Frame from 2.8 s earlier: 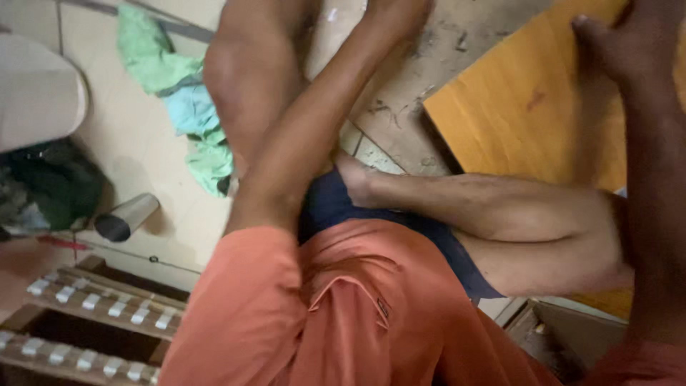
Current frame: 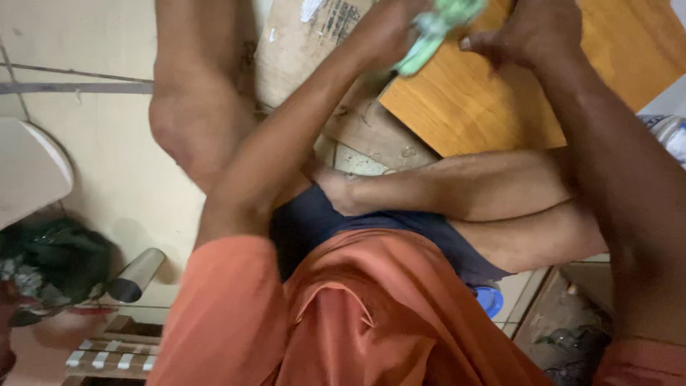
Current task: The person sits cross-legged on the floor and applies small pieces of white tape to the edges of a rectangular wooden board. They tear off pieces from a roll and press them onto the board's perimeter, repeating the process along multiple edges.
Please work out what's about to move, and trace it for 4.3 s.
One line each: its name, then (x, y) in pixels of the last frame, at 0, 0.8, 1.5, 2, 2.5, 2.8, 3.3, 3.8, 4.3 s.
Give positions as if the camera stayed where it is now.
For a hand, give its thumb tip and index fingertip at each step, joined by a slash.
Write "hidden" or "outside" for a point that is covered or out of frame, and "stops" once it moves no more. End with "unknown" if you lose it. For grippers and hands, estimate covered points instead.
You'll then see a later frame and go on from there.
rectangular wooden board: (514, 86) (538, 39) (512, 18) (527, 31) (529, 30) (536, 16) (534, 12) (531, 19) (524, 17)
green and light blue rag: (437, 30) (296, 8) stops
left hand: (425, 24)/(438, 10) (388, 45)/(383, 23) (418, 118)/(410, 121) outside (391, 64)/(382, 53) outside outside (407, 39)/(404, 9) (334, 13)/outside
right hand: (463, 52)/(507, 26) (622, 116)/(638, 81) (582, 114)/(627, 69) (565, 140)/(616, 106) (561, 132)/(616, 99) (564, 121)/(621, 87) (558, 126)/(613, 97) (564, 141)/(621, 115) (613, 80)/outside

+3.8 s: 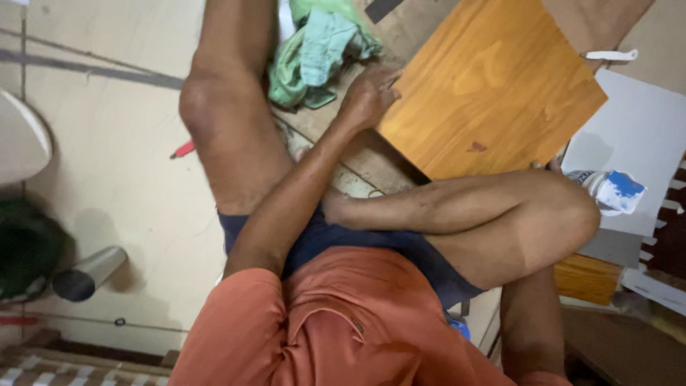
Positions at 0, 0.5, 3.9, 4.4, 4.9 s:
rectangular wooden board: (491, 94) (486, 91) (475, 88) (458, 72) (458, 72)
dark metal try square: (382, 9) (382, 9) (382, 9) outside (372, 32)
left hand: (399, 92)/(399, 70) (341, 64)/(326, 16) outside outside (352, 49)/(355, 39)
right hand: (517, 190)/(558, 174) (551, 145)/(604, 111) (528, 111)/(581, 100) (471, 71)/(477, 22) (425, 39)/(415, 40)

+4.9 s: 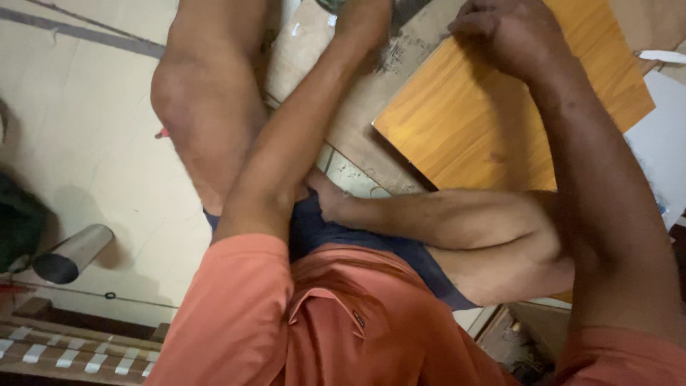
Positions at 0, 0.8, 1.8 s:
dark metal try square: (407, 11) (393, 44) (429, 25)
left hand: (382, 29)/(387, 16) (367, 35)/(355, 17) (394, 72)/(388, 75)
right hand: (472, 32)/(459, 31) (414, 32)/(411, 6) outside

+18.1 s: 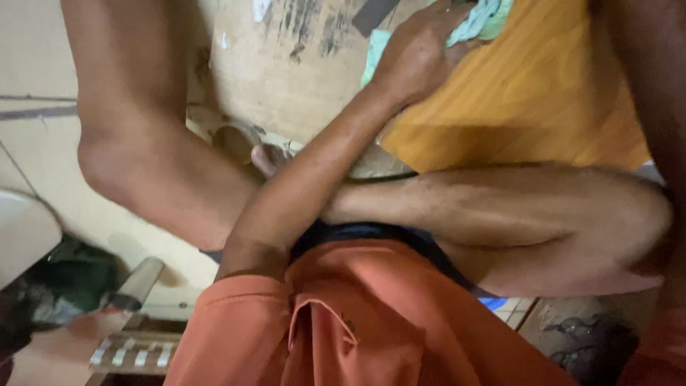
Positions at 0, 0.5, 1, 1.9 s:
rectangular wooden board: (531, 96) (523, 100) (516, 65) (526, 70)
green and light blue rag: (472, 24) (336, 129) (312, 42) outside
left hand: (465, 48)/(466, 10) (309, 135)/(325, 114) unknown
right hand: (603, 4)/outside (582, 30)/(582, 17) outside (318, 156)/(313, 147)

